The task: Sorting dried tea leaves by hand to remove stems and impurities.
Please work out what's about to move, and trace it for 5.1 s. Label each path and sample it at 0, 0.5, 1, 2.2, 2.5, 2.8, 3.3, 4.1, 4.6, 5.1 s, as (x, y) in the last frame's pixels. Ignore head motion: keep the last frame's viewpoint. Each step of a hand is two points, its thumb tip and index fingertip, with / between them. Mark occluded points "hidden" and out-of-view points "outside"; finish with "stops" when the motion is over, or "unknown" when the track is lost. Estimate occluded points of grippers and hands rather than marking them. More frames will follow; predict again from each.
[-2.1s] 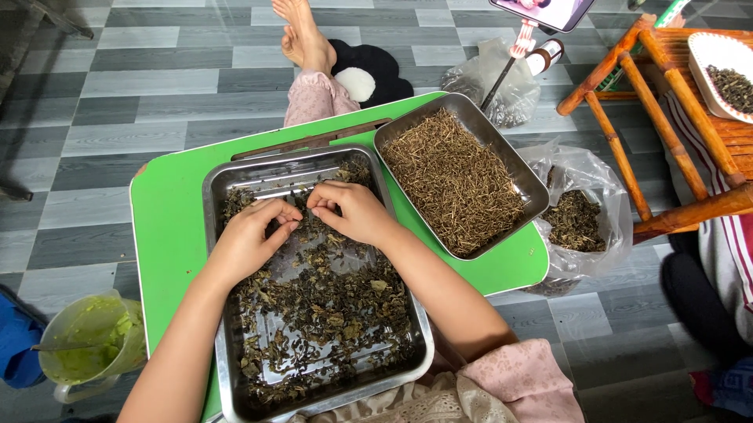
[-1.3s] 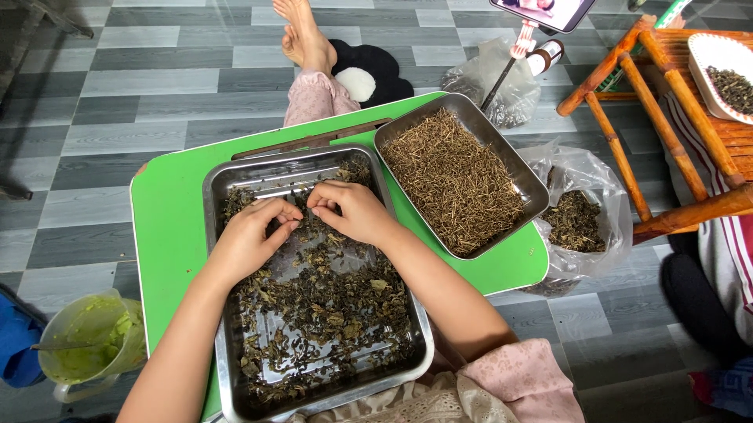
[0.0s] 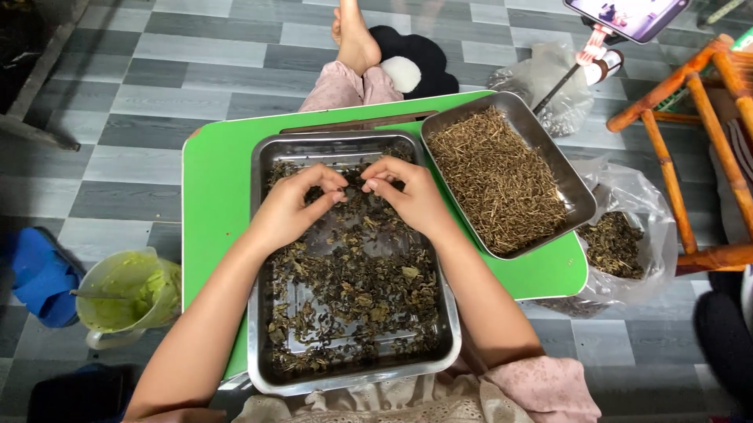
left hand: (340, 197)/(345, 186) (341, 205)/(344, 203) (360, 334)/(382, 264) (325, 186)/(346, 184) (324, 189)/(344, 179) (332, 198)/(343, 181) (339, 227)/(341, 215) (341, 224)/(343, 217) (339, 211)/(341, 209) (344, 216)/(339, 218)
right hand: (370, 181)/(360, 178) (479, 155)/(488, 143) (412, 313)/(387, 270) (361, 201)/(350, 192) (361, 207)/(353, 204) (356, 220)/(355, 220) (361, 219)/(356, 212) (352, 218)/(356, 217) (355, 213)/(360, 215) (353, 215)/(351, 214)

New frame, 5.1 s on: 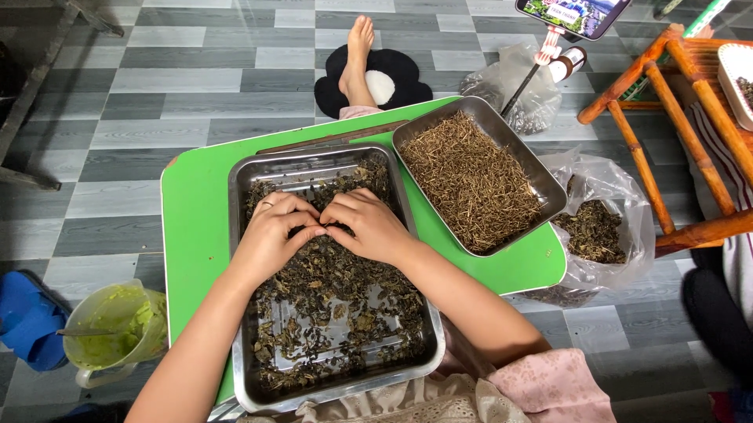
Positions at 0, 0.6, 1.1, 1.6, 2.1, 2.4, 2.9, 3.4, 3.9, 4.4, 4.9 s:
right hand: (328, 228)/(326, 226) (330, 220)/(331, 222) (333, 216)/(332, 216) (496, 162)/(502, 144) (347, 235)/(339, 233) (336, 228)/(328, 225) (339, 220)/(334, 218) (329, 238)/(323, 233) (322, 233)/(321, 233) (329, 227)/(328, 228) (322, 227)/(327, 227)

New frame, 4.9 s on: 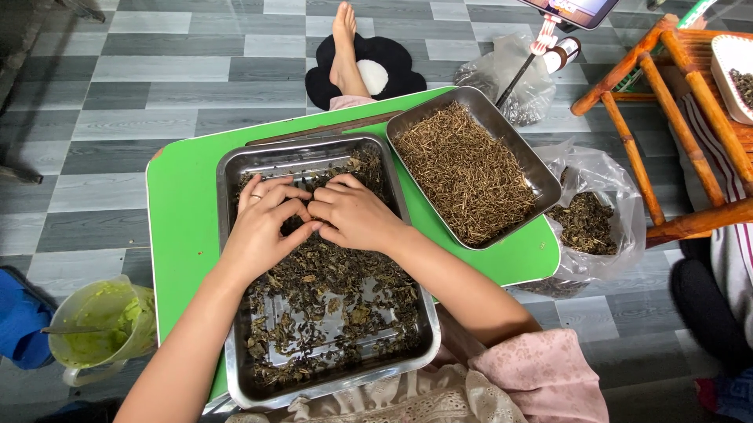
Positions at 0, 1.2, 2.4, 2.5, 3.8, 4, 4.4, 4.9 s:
left hand: (316, 223)/(306, 222) (299, 207)/(302, 212) (308, 220)/(309, 215) (307, 220)/(307, 216) (309, 222)/(311, 215) (308, 221)/(311, 214) (308, 222)/(310, 215) (307, 216)/(308, 209)
right hand: (314, 221)/(320, 221) (322, 204)/(320, 208) (320, 213)/(324, 218) (320, 212)/(324, 218) stops

